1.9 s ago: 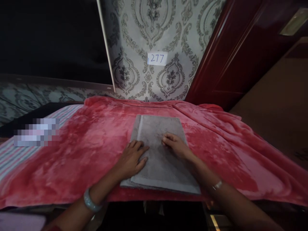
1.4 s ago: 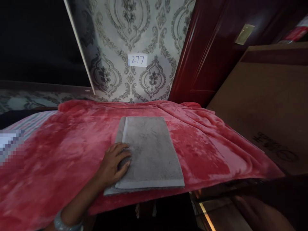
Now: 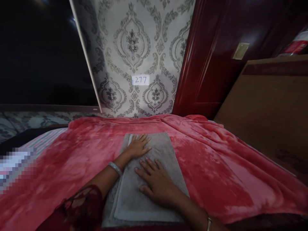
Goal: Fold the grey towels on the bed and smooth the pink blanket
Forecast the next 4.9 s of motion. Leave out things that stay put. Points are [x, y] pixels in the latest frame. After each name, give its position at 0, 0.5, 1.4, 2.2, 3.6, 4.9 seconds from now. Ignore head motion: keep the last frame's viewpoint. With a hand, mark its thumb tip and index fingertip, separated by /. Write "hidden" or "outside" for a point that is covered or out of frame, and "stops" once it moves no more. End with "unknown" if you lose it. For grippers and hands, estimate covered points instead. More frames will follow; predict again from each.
left hand: [150, 149]/[150, 139] [144, 144]/[143, 137] [136, 142]/[133, 135] [136, 144]/[134, 136] [133, 142]/[133, 135] [131, 140]/[125, 131]
right hand: [138, 192]/[134, 171] [152, 149]/[151, 139] [149, 150]/[150, 140] outside/[119, 212] [160, 209]/[152, 186] [166, 161]/[165, 160]

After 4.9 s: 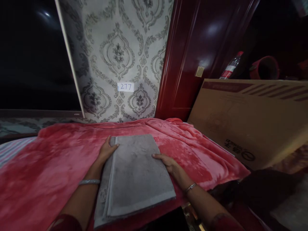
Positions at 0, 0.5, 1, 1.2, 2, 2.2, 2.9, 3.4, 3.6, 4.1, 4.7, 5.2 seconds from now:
folded grey towel: [135, 173] [142, 141] [124, 181] [123, 183] [126, 155] [122, 177] [124, 174] [126, 176] stops
left hand: [118, 143]/[112, 136] [114, 129]/[108, 124] unknown
right hand: [153, 158]/[151, 158] [152, 129]/[147, 123] [141, 205]/[127, 196] [151, 170]/[148, 160] [157, 143]/[160, 127] [151, 157]/[153, 144] [149, 149]/[151, 141] [119, 159]/[119, 148] [122, 160]/[124, 149] [146, 149]/[147, 142] [135, 180]/[135, 164] [149, 172]/[149, 159]

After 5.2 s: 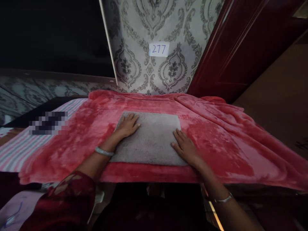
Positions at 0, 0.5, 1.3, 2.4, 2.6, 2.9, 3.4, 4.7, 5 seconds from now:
left hand: [138, 124]/[137, 116] [138, 149]/[137, 135] [132, 132]/[133, 123] [136, 120]/[133, 117] [136, 120]/[133, 117] [136, 120]/[133, 116] [136, 120]/[133, 117] [135, 139]/[134, 128] [135, 139]/[134, 128]
right hand: [171, 142]/[172, 132] [144, 151]/[143, 138] [165, 132]/[165, 122] [169, 125]/[170, 120] [162, 125]/[165, 119] [134, 146]/[134, 133] [172, 147]/[172, 135] [175, 154]/[175, 141] [152, 131]/[154, 118]

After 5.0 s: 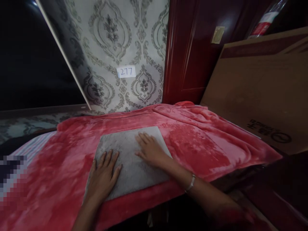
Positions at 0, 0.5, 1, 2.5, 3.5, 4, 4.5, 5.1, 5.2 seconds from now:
folded grey towel: [130, 161] [130, 161] [130, 161] [130, 161] [133, 161] [134, 162] [133, 163] [134, 149] [133, 150]
left hand: [119, 166]/[117, 153] [118, 167]/[117, 154] [116, 139]/[116, 137] [100, 132]/[108, 134] [100, 147]/[97, 145] [104, 150]/[102, 148] [104, 152]/[102, 144] [97, 150]/[91, 139] [103, 156]/[97, 146]
right hand: [135, 153]/[135, 138] [139, 138]/[142, 131] [141, 138]/[143, 131] [150, 134]/[153, 128] [162, 136]/[161, 131] [160, 142]/[159, 130] [157, 143]/[157, 131] [154, 116]/[151, 107] [154, 117]/[151, 109]

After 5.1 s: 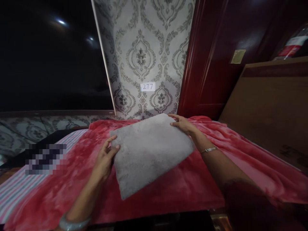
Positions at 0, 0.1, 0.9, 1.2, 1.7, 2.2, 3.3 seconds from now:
folded grey towel: [150, 151] [148, 152] [149, 158] stops
left hand: [122, 146]/[117, 137] [125, 152]/[119, 144] [138, 170]/[136, 158] [139, 170]/[137, 158] [143, 177]/[141, 162] [145, 181]/[143, 165] [131, 181]/[132, 174]
right hand: [170, 125]/[167, 117] [169, 126]/[167, 119] [155, 156]/[151, 146] [171, 143]/[169, 137] [156, 163]/[152, 152] [179, 150]/[177, 142] [151, 148]/[150, 139]

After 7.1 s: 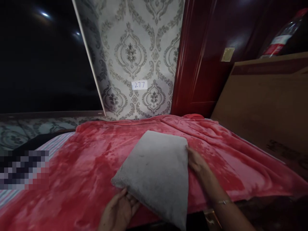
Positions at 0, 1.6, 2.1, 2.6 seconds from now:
folded grey towel: [156, 172] [158, 153] [181, 141] outside
right hand: [183, 146]/[180, 146] [181, 170]/[175, 161] [194, 170]/[189, 153] unknown

